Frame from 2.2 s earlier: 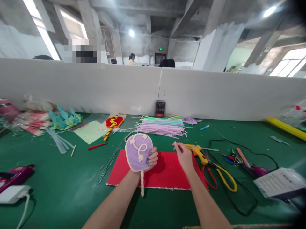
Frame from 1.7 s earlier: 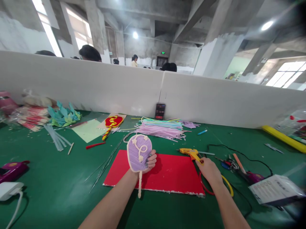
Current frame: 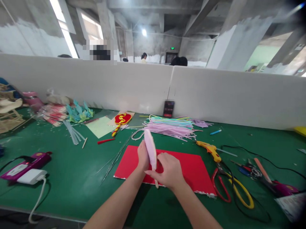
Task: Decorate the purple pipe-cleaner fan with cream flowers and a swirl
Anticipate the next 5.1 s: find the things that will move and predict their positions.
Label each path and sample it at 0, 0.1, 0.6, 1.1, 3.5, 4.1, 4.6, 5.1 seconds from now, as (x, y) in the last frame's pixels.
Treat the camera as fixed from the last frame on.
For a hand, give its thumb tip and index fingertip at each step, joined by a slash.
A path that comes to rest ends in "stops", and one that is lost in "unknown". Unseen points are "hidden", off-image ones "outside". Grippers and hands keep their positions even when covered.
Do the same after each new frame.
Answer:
purple pipe-cleaner fan: (151, 151) (154, 151) (165, 157) (165, 163) stops
left hand: (147, 141)/(151, 145) (146, 140)/(148, 146) (160, 146)/(157, 145) (158, 151)/(153, 155) unknown
right hand: (149, 168)/(157, 166) (157, 159)/(161, 165) (181, 147)/(176, 149) (174, 151)/(173, 150) (162, 118)/(160, 118) (155, 121)/(155, 121) (160, 119)/(159, 119) (161, 122)/(160, 123)

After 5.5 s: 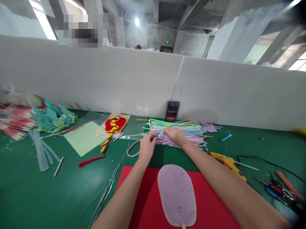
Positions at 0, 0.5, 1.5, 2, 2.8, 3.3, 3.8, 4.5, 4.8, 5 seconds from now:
cream pipe cleaner: (162, 130) (162, 129) (218, 130) (210, 153) (205, 165) (238, 174) (218, 172) (212, 166) (210, 167) (215, 167)
left hand: (156, 138)/(158, 137) (152, 135)/(153, 131) (182, 181)/(187, 167) (171, 181)/(176, 175) (182, 190)/(188, 177) (159, 166)/(162, 157) (165, 171)/(165, 170) (145, 160)/(152, 165) (157, 160)/(161, 166) (166, 166)/(167, 165)
right hand: (166, 133)/(164, 134) (168, 132)/(164, 129) (182, 131)/(187, 115) (162, 150)/(164, 132) (193, 169)/(191, 160) (209, 169)/(203, 161) (201, 168)/(195, 163) (196, 167)/(191, 162) stops

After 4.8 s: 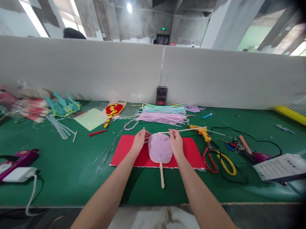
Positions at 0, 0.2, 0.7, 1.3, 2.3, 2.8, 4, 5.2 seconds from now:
purple pipe-cleaner fan: (160, 149) (162, 148) (163, 145) (133, 138) (134, 143) (136, 143) (157, 139) (161, 152)
cream pipe cleaner: (182, 130) (185, 130) (201, 131) (202, 134) (202, 133) (202, 133) (198, 133) (182, 130)
left hand: (145, 128)/(148, 133) (150, 132)/(153, 132) (155, 138)/(155, 132) (144, 133)/(146, 131) (151, 137)/(151, 138) (152, 137)/(152, 138) (150, 130)/(150, 134) (149, 138)/(147, 143)
right hand: (172, 132)/(170, 131) (173, 131)/(171, 130) (185, 131)/(183, 126) (188, 131)/(188, 125) (187, 131)/(186, 125) (187, 131)/(186, 125) (185, 131)/(185, 124) (168, 135)/(170, 130)

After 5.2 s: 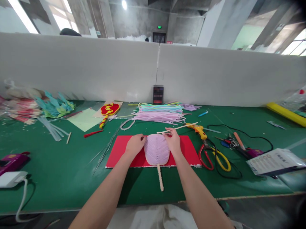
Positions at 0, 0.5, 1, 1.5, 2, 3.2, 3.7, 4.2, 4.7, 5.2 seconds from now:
cream pipe cleaner: (178, 128) (176, 127) (174, 128) (175, 128) (175, 128) (169, 128) (160, 118) (165, 129) (197, 153) (180, 150)
left hand: (145, 137)/(144, 142) (144, 135)/(144, 138) (147, 134)/(147, 136) (146, 134)/(149, 133) (146, 135)/(148, 133) (156, 141)/(158, 135) (144, 128)/(144, 127) (151, 134)/(150, 132) (130, 125)/(133, 125) (148, 137)/(149, 135)
right hand: (164, 133)/(166, 129) (165, 136)/(165, 131) (166, 136)/(166, 134) (167, 136)/(166, 133) (170, 132)/(168, 128) (165, 133)/(163, 126) (174, 129)/(176, 122) (169, 127)/(164, 126) (183, 128)/(177, 126) (174, 128)/(169, 129)

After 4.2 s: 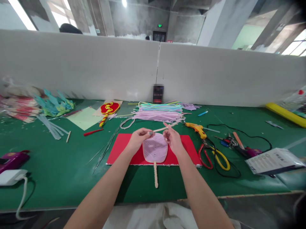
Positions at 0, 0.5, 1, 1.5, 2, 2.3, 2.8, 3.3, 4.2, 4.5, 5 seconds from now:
cream pipe cleaner: (165, 128) (197, 152) (180, 150) (187, 150) (185, 137) (185, 141) (185, 136) (187, 130) (173, 121) (175, 123) (177, 120)
left hand: (151, 133)/(150, 131) (131, 124)/(133, 124) (148, 136)/(149, 134) (146, 136)/(146, 133) (150, 132)/(152, 129) (147, 131)/(147, 127) (146, 130)/(146, 129) (152, 132)/(150, 130) (154, 141)/(153, 141) (153, 137)/(152, 136) (154, 137)/(153, 136)
right hand: (170, 126)/(164, 125) (183, 127)/(177, 126) (174, 128)/(169, 128) (173, 128)/(169, 127) (165, 128)/(158, 128) (161, 130)/(155, 129) (160, 131)/(156, 132) (163, 129)/(162, 132) stops

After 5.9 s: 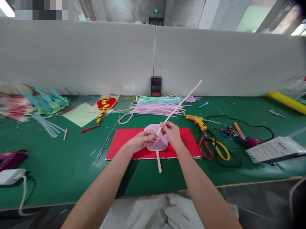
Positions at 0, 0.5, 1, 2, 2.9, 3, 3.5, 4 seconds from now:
cream pipe cleaner: (179, 107) (179, 107) (180, 107) (180, 104) (180, 103) (178, 102) (175, 100) (182, 103)
left hand: (156, 137)/(154, 136) (156, 137)/(153, 135) (155, 135)/(153, 134) (153, 131)/(157, 136) stops

